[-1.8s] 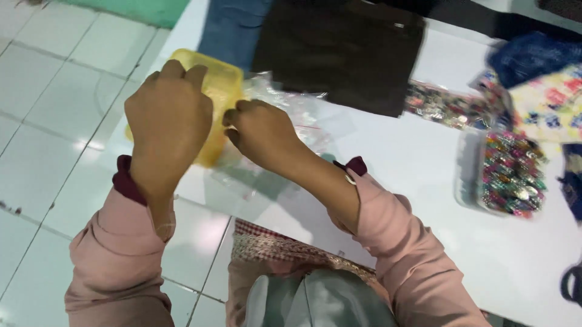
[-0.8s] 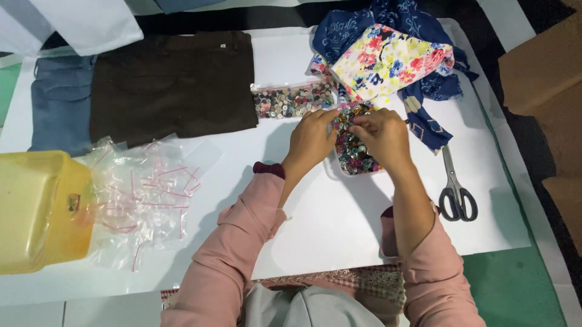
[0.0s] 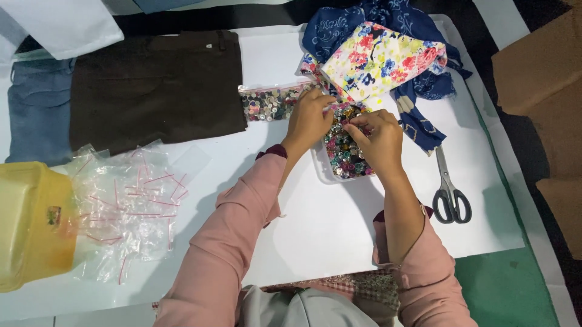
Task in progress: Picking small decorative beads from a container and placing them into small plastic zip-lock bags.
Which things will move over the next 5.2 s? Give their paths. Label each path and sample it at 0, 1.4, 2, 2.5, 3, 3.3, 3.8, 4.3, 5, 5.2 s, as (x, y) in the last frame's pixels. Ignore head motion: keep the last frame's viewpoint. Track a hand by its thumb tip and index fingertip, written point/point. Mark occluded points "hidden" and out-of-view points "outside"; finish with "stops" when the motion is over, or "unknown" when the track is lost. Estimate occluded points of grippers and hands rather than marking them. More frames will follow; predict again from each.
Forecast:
round pink bead: hidden hidden hidden hidden hidden hidden hidden (267, 138) (261, 154) (262, 154)
left hand: (330, 110)/(335, 101) (262, 151)/(261, 146) (260, 147)/(261, 136) (320, 118)/(323, 110) (340, 106)/(348, 102) (340, 105)/(347, 102) (340, 106)/(344, 105) (268, 142)/(271, 133) (264, 159)/(258, 150) (264, 158)/(256, 153)
right hand: (348, 127)/(353, 122) (277, 149)/(275, 141) (278, 149)/(271, 139) (374, 117)/(372, 110) (369, 131)/(364, 122) (367, 130)/(364, 122) (367, 127)/(367, 118) (318, 127)/(315, 120) (274, 156)/(270, 147) (274, 156)/(271, 148)

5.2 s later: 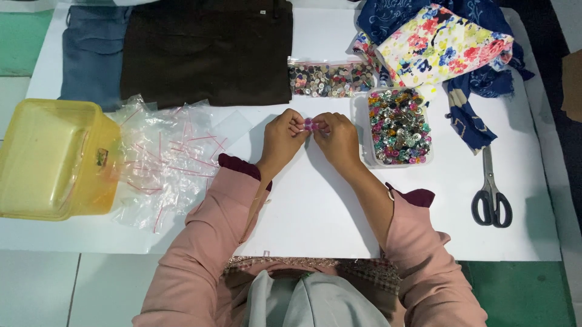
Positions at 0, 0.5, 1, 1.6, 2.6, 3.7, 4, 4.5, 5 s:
left hand: (307, 132)/(301, 125) (326, 126)/(327, 118) (372, 104)/(380, 92) (373, 102)/(373, 100) (371, 110)/(368, 104) (303, 141)/(303, 136) (305, 142)/(304, 133) (352, 143)/(355, 135) (370, 132)/(373, 124)
right hand: (317, 131)/(316, 122) (354, 111)/(354, 105) (417, 106)/(420, 97) (414, 110)/(414, 102) (419, 105)/(420, 98) (322, 136)/(319, 132) (321, 137)/(318, 133) (382, 117)/(382, 112) (385, 128)/(385, 121)

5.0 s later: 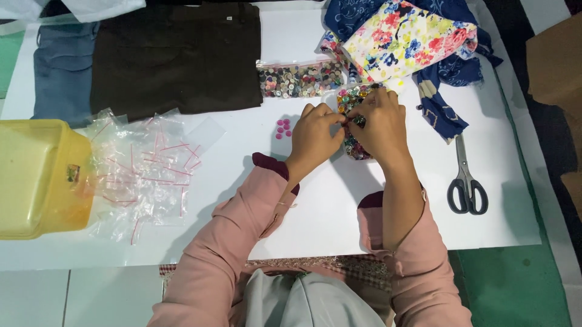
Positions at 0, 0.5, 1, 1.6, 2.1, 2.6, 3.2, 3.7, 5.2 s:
small clear zip-lock bag: (206, 134) (206, 134) (206, 134) (206, 134) (206, 134) (206, 134) (206, 134) (206, 134) (220, 140)
round pink bead: hidden hidden hidden hidden (332, 115) (278, 140) (277, 142) (272, 144) (272, 144)
round pink bead: hidden hidden hidden hidden hidden hidden (287, 140) (268, 141) (268, 141)
left hand: (340, 130)/(341, 122) (342, 130)/(343, 120) (343, 130)/(344, 119) (351, 127)/(349, 119) (330, 119)/(334, 111) (277, 143)/(276, 139) (274, 144)/(270, 136) (179, 161)/(178, 143) (189, 152)/(172, 129)
right hand: (354, 124)/(353, 118) (362, 114)/(364, 108) (360, 112)/(364, 108) (363, 110)/(367, 106) (363, 105)/(365, 97) (293, 143)/(294, 138) (292, 142)/(290, 134) (234, 158)/(231, 151) (230, 132)/(213, 120)

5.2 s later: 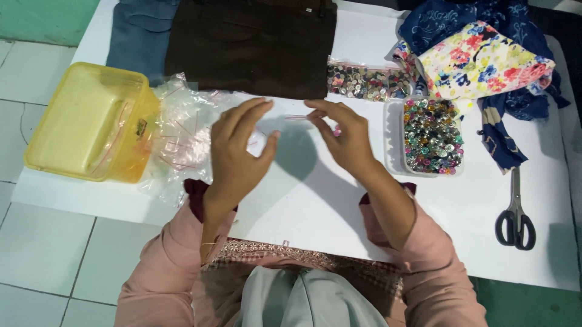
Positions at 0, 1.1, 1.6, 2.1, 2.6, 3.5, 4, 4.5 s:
small clear zip-lock bag: (298, 125) (329, 129) (336, 131) (337, 131) (328, 123) (326, 123) (325, 127) (325, 129)
round pink bead: (339, 140) (339, 140) (339, 140) (339, 140) (339, 140) (339, 140) (342, 118) hidden
left hand: (276, 130)/(273, 103) (325, 126)/(324, 127) (333, 136)/(334, 130) (341, 142)/(345, 114) (338, 132)/(331, 106) (338, 131)/(328, 107) (337, 133)/(334, 109) (336, 134)/(332, 112)
right hand: (313, 119)/(306, 104) (341, 126)/(339, 122) (343, 132)/(338, 127) (346, 129)/(341, 124) (356, 133)/(352, 128) (340, 143)/(340, 137) (342, 122)/(343, 115) (341, 119)/(345, 110)

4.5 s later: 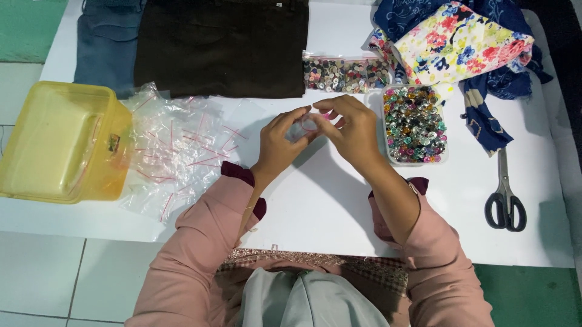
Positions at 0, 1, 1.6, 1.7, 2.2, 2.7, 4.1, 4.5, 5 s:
round pink bead: hidden (322, 129) (308, 114) (306, 115) hidden hidden hidden hidden hidden
right hand: (314, 115)/(316, 106) (324, 131)/(321, 123) (309, 114)/(308, 106) (309, 114)/(307, 107) (333, 114)/(327, 108) (326, 124)/(323, 117) (333, 103)/(324, 95) (328, 123)/(320, 114) (329, 119)/(327, 114)

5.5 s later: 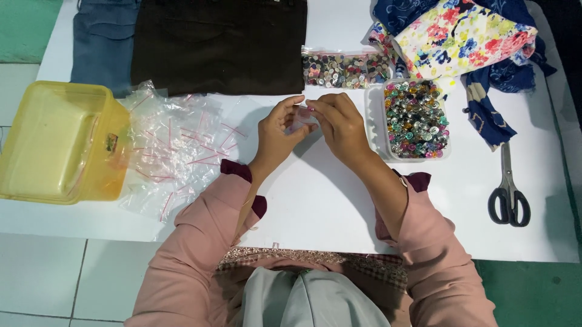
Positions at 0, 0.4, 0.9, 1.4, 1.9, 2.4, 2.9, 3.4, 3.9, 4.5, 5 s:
small clear zip-lock bag: (299, 117) (299, 117) (297, 121) (309, 118) (290, 98) (20, 83) (46, 147) (100, 165) hidden hidden hidden
left hand: (314, 127)/(302, 99) (315, 128)/(303, 99) (311, 128)/(301, 99) (307, 117)/(303, 110) (281, 97)/(275, 93) outside (24, 146)/(16, 140) (81, 164)/(79, 161) (44, 142)/(39, 132) (311, 70)/(319, 52) (391, 130)/(399, 117)
right hand: (314, 109)/(307, 101) (312, 110)/(303, 101) (303, 122)/(306, 120) (319, 106)/(323, 92) (280, 125)/(285, 106) (64, 94)/(68, 88) (66, 142)/(65, 144) (109, 148)/(108, 150) (64, 140)/(69, 142) (294, 121)/(295, 114) (432, 128)/(432, 114)

